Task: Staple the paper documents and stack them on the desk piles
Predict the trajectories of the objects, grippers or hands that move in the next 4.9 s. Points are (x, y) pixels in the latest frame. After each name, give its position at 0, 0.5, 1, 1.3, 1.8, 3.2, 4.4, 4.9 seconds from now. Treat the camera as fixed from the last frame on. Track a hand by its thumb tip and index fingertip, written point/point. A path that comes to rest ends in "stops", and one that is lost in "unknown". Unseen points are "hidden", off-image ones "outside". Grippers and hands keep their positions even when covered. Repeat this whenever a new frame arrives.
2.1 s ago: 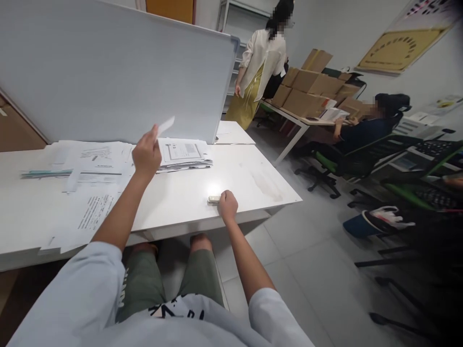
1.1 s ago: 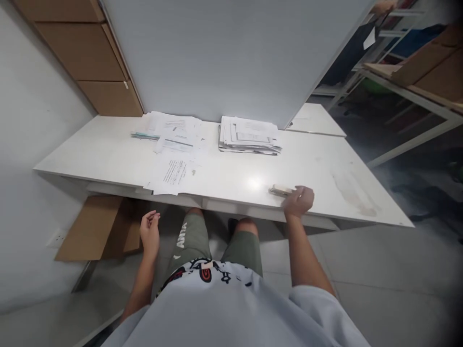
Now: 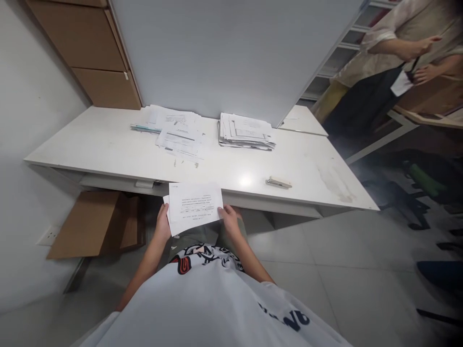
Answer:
white document with a block of black text: (195, 206) (232, 167) (240, 168) (241, 173) (237, 175) (248, 173) (259, 176) (253, 178)
left hand: (169, 203)/(172, 201) (213, 176)/(204, 166) (220, 168)/(215, 164) (220, 170)/(217, 165) (215, 173)/(213, 171) (227, 169)/(225, 158) (235, 182)/(238, 177) (229, 186)/(236, 184)
right hand: (219, 207)/(219, 207) (257, 178)/(255, 178) (266, 180)/(263, 179) (265, 181)/(264, 181) (262, 186)/(260, 181) (264, 190)/(269, 181) (282, 152)/(285, 145) unknown

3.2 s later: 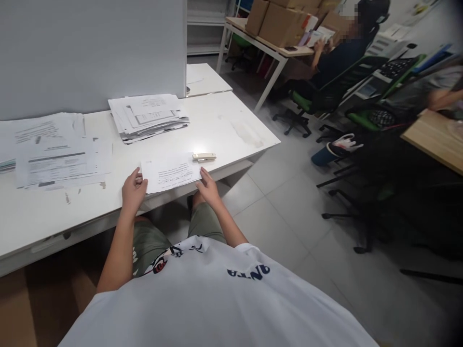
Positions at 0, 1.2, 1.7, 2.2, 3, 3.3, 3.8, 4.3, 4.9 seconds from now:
white document with a block of black text: (171, 173) (183, 172) (177, 177) (136, 133) (151, 117) stops
printed form with a dark stripe: (58, 162) (58, 162) (58, 162) (58, 162) (63, 176) (97, 192) (123, 189) (146, 189) (157, 183)
gray-bordered certificate with large characters: hidden hidden hidden hidden hidden hidden hidden (122, 175) (137, 168)
gray-bordered certificate with a round seal: hidden hidden hidden hidden hidden hidden (74, 201) (82, 188) (106, 182)
left hand: (147, 180)/(140, 168) (162, 190)/(165, 181) (158, 197)/(166, 190) (92, 118)/(90, 128) (118, 184)/(105, 172) (132, 204)/(134, 198) (135, 211)/(144, 204) (130, 205)/(125, 196) (121, 196)/(126, 183)
right hand: (194, 182)/(196, 170) (189, 138)/(191, 128) unknown

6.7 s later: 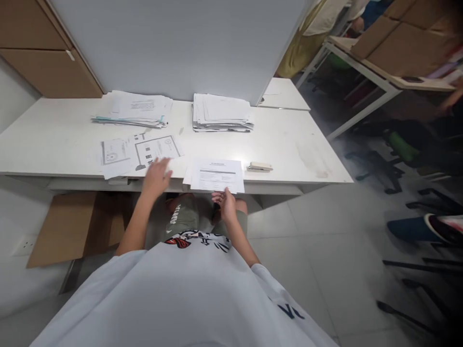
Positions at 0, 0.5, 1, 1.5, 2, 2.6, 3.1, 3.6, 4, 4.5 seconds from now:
printed form with a dark stripe: (216, 175) (218, 171) (220, 166) (228, 164) (228, 165) (212, 100) (223, 104) (226, 109) stops
gray-bordered certificate with large characters: (156, 151) (156, 146) (156, 146) (156, 146) (156, 146) (156, 146) (156, 146) (157, 147) (164, 159) (177, 171)
gray-bordered certificate with a round seal: (116, 151) (116, 151) (116, 151) (116, 151) (116, 151) (116, 151) (116, 151) (116, 151) (116, 151) (130, 152)
left hand: (170, 171)/(167, 159) (192, 182)/(196, 174) (207, 179)/(216, 170) (223, 179)/(230, 172) (225, 179)/(232, 171) (194, 110)/(197, 98) (227, 113)/(227, 107) (175, 166)/(168, 153) (164, 177)/(153, 160) (152, 165)/(138, 151)
right hand: (226, 185)/(217, 192) (218, 183)/(218, 188) (238, 182)/(238, 185) (254, 164)/(257, 156) (248, 171)/(249, 160) (247, 172)/(250, 160) (246, 173)/(249, 162) (250, 176)/(254, 165) (250, 177)/(256, 165) (195, 185)/(199, 171)

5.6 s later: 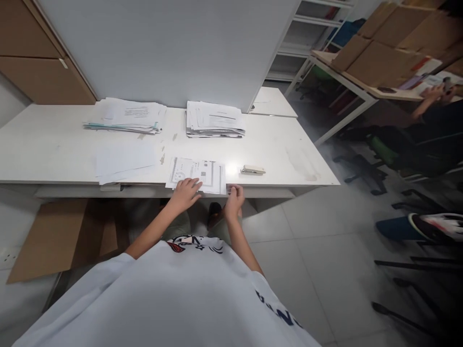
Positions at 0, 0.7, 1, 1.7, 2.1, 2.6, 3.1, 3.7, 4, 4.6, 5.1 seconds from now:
gray-bordered certificate with large characters: (205, 174) (212, 178) (213, 179) (214, 179) (211, 181) (220, 173) (226, 172) (232, 172) (233, 171) (232, 167) (222, 104)
gray-bordered certificate with a round seal: (190, 173) (197, 175) (203, 177) (204, 177) (200, 179) (210, 172) (216, 172) (222, 169) (224, 170) (225, 164) (212, 98)
left hand: (200, 194)/(204, 184) (191, 195)/(206, 188) (191, 188)/(194, 178) (196, 192)/(197, 181) (180, 188)/(180, 189) (197, 182)/(198, 183) (204, 182)/(198, 169) (210, 176)/(210, 169) (213, 180)/(216, 177) (212, 180)/(216, 176) (197, 110)/(200, 109)
right hand: (234, 187)/(230, 186) (227, 188)/(225, 187) (228, 186)/(223, 187) (225, 188)/(223, 188) (225, 189)/(222, 190) (236, 180)/(235, 180) (244, 177)/(243, 176) (251, 178)/(251, 176) (262, 163)/(262, 158) (240, 160)/(239, 152) (252, 153)/(247, 159)

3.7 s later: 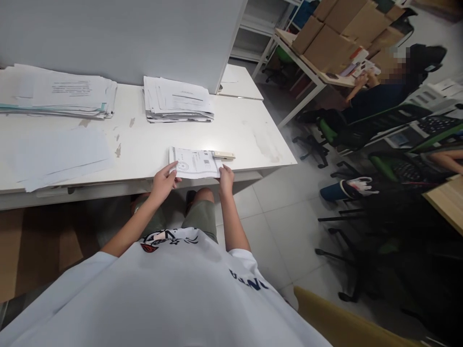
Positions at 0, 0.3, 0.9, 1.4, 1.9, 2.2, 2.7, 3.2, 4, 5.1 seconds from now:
gray-bordered certificate with large characters: (200, 163) (202, 163) (200, 159) (182, 86) (184, 97) (184, 103) stops
gray-bordered certificate with a round seal: (189, 162) (191, 163) (191, 157) (169, 79) (171, 94) hidden hidden hidden hidden hidden
blank-backed white sheets: (63, 156) (63, 156) (63, 156) (63, 156) (63, 156) (55, 162) (58, 170) (61, 169) (57, 168) (63, 168)
left hand: (177, 170)/(177, 162) (181, 174)/(184, 170) (180, 173)/(185, 169) (153, 93)/(157, 92) (172, 124)/(172, 111) (121, 156)/(107, 142) (111, 174)/(110, 166) (109, 174)/(106, 172) (100, 171)/(94, 166) (113, 174)/(108, 165)
right hand: (220, 168)/(220, 165) (229, 152)/(229, 146) (209, 149)/(207, 141) (220, 142)/(215, 148) (221, 144)/(217, 150) (222, 146)/(218, 152) (222, 150)/(219, 155) stops

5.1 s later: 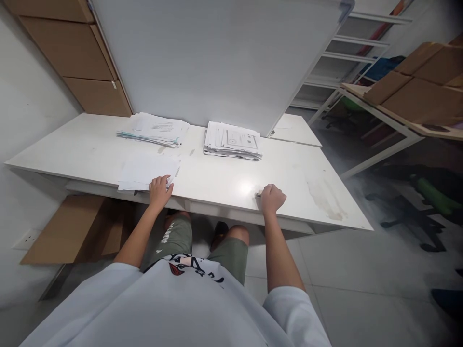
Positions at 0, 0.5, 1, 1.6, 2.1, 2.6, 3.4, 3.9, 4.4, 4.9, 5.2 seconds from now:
cream stapler: (262, 195) (263, 195) (262, 195) (252, 189) (244, 189) (246, 190) (247, 194) stops
blank-backed white sheets: (148, 173) (148, 173) (148, 172) (176, 181) (209, 189) (204, 185) (166, 187) (151, 182) (148, 195) (170, 203) (178, 207)
white sheet with a printed table: hidden hidden hidden (154, 178) (154, 178) (154, 178) (122, 183) (99, 183) (129, 175) stops
left hand: (171, 184)/(170, 177) (171, 185)/(170, 177) (171, 184)/(170, 178) (202, 181)/(205, 177) (222, 206)/(231, 194) (209, 202)/(218, 197) (132, 181)/(139, 176) (107, 183)/(99, 180) (134, 200)/(135, 196) (152, 201)/(148, 195) (160, 200)/(157, 196)
right hand: (270, 187)/(265, 191) (270, 186)/(265, 190) (270, 186)/(264, 190) (262, 181)/(256, 186) (249, 179)/(247, 183) (254, 179)/(248, 180) (193, 190)/(194, 190) (204, 188)/(204, 183) (172, 196)/(173, 190) (205, 196)/(197, 196) (198, 210)/(194, 198)

